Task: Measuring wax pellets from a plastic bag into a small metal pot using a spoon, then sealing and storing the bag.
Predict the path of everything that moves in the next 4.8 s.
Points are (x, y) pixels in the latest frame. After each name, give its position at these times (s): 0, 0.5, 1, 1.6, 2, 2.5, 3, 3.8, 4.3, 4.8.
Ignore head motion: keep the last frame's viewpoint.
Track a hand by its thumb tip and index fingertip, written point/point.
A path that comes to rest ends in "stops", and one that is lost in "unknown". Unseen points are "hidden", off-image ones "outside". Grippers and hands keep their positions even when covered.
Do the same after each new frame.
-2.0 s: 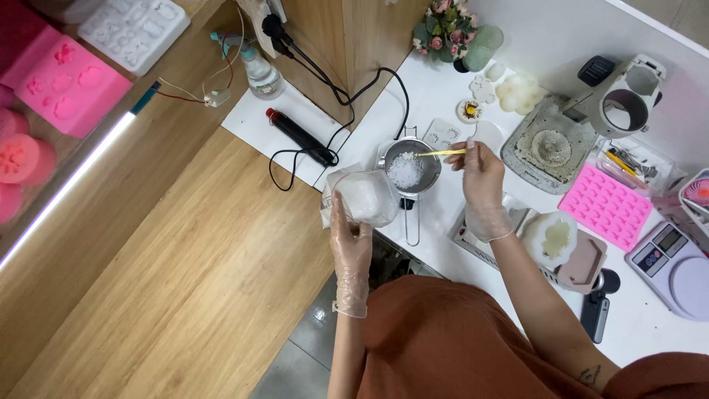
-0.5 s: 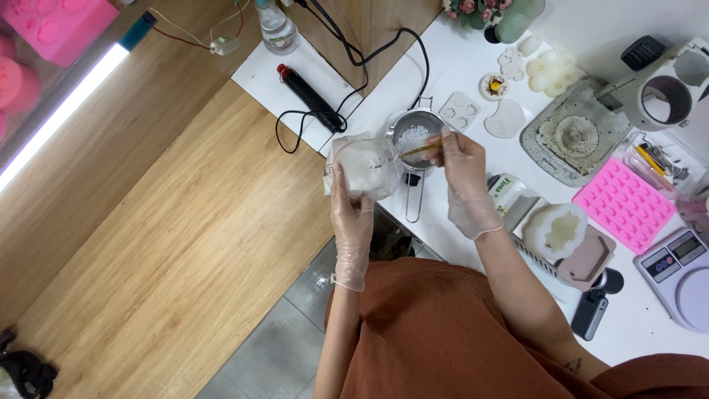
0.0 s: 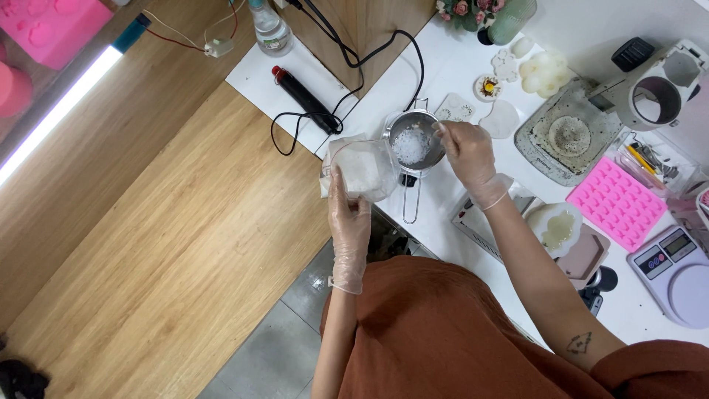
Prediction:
small gold spoon: (434, 133) (390, 167) (380, 167) (447, 126) (431, 130) (370, 177) (381, 169) (447, 139) (379, 168) (374, 168)
right hand: (439, 128)/(438, 128) (395, 161)/(390, 166) (399, 146)/(388, 158) (486, 104)/(469, 116) (444, 123)/(437, 125) (374, 171)/(371, 179) (404, 149)/(391, 161) (458, 144)/(458, 143) (388, 166)/(383, 166) (390, 151)/(379, 162)

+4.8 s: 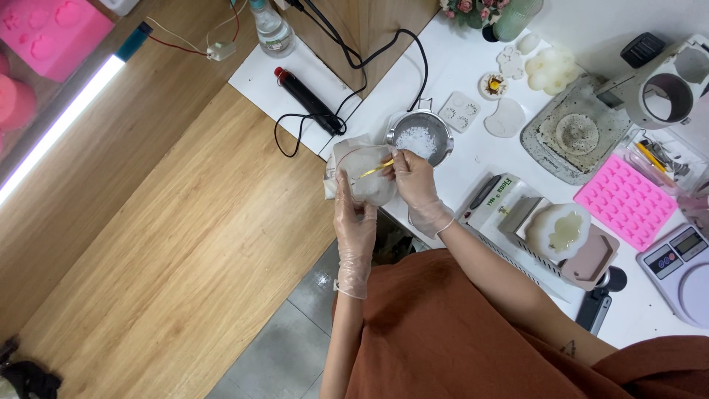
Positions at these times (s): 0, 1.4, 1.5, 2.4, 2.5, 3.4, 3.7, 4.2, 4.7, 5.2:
small gold spoon: (378, 168) (385, 170) (375, 175) (425, 147) (448, 132) (385, 169) (373, 173) (395, 165) (443, 130) (445, 128)
right hand: (393, 152)/(383, 163) (398, 166)/(390, 170) (384, 171)/(377, 175) (461, 123)/(444, 136) (484, 109)/(466, 123) (393, 165)/(389, 167) (380, 160)/(375, 170) (422, 140)/(410, 155) (486, 107)/(467, 121) (465, 128)/(460, 128)

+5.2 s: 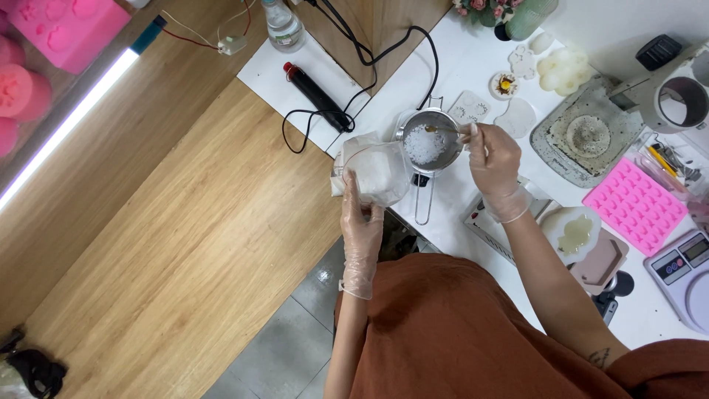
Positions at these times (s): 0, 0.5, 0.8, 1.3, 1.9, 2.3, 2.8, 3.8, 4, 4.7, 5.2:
small gold spoon: (448, 130) (378, 174) (387, 170) (436, 148) (457, 131) (380, 176) (391, 169) (411, 155) (375, 158) (390, 161) (402, 152)
right hand: (468, 130)/(463, 130) (384, 165)/(379, 174) (402, 151)/(393, 164) (473, 128)/(456, 141) (475, 133)/(470, 135) (385, 169)/(381, 178) (417, 144)/(405, 158) (444, 144)/(431, 150) (381, 168)/(382, 159) (413, 134)/(401, 151) (434, 125)/(419, 143)

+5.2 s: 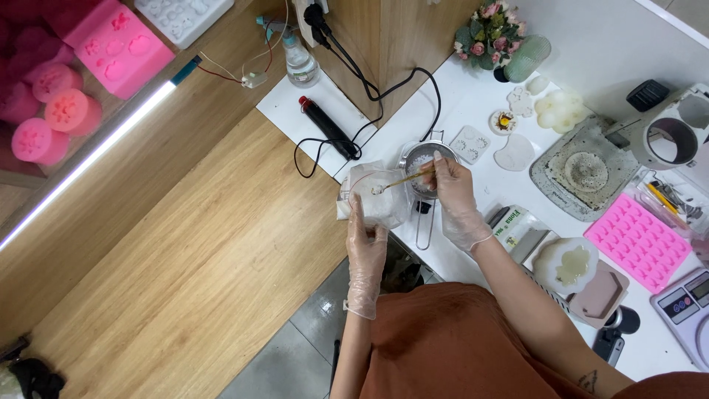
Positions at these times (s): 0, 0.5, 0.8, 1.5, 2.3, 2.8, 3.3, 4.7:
small gold spoon: (407, 178) (458, 154) (444, 160) (388, 195) (461, 151) (454, 161) (388, 207) (455, 168)
right hand: (437, 156)/(423, 171) (493, 146)/(479, 153) (473, 153)/(463, 161) (400, 177)/(392, 190) (502, 131)/(482, 145) (484, 156)/(473, 162) (399, 193)/(389, 205) (473, 174)/(469, 176)

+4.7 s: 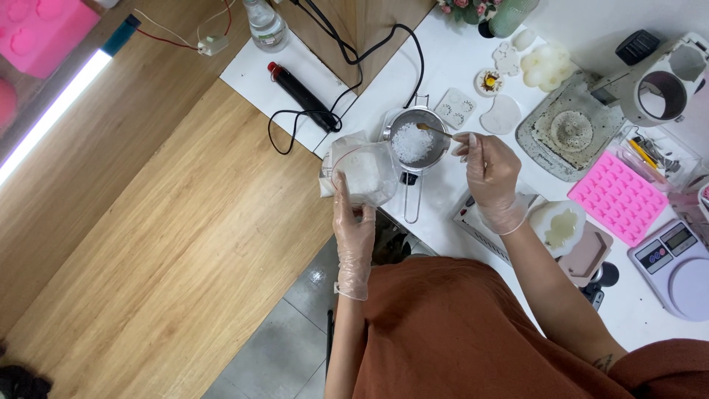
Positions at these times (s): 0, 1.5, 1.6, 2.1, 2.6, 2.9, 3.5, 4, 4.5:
small gold spoon: (441, 133) (453, 125) (448, 124) (388, 158) (371, 171) (382, 165) (447, 138) (378, 167) (360, 172)
right hand: (461, 138)/(457, 141) (497, 108)/(474, 122) (473, 117)/(459, 128) (406, 155)/(398, 159) (383, 154)/(374, 167) (413, 142)/(399, 158) (481, 132)/(462, 135) (375, 174)/(384, 169) (373, 160)/(363, 171)

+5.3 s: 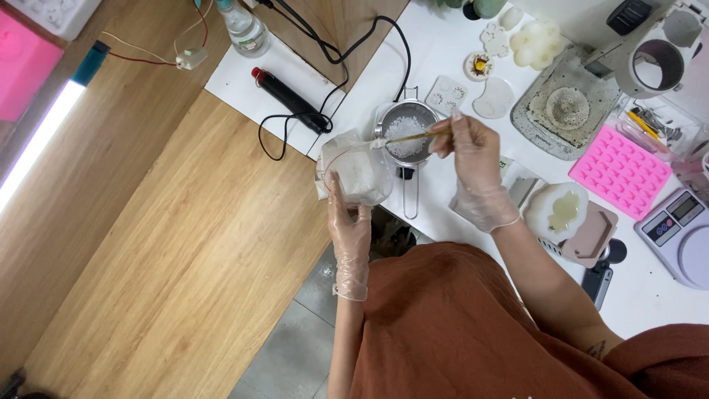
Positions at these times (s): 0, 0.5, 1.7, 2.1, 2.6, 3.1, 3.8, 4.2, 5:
small gold spoon: (412, 136) (415, 130) (385, 160) (437, 115) (385, 165) (377, 172) (413, 142) (417, 129) (369, 170)
right hand: (450, 117)/(433, 132) (431, 139)/(430, 143) (417, 136)/(402, 153) (480, 96)/(458, 112) (418, 150)/(410, 157) (392, 156)/(380, 171) (452, 120)/(433, 139) (424, 137)/(429, 137) (382, 154)/(373, 170)

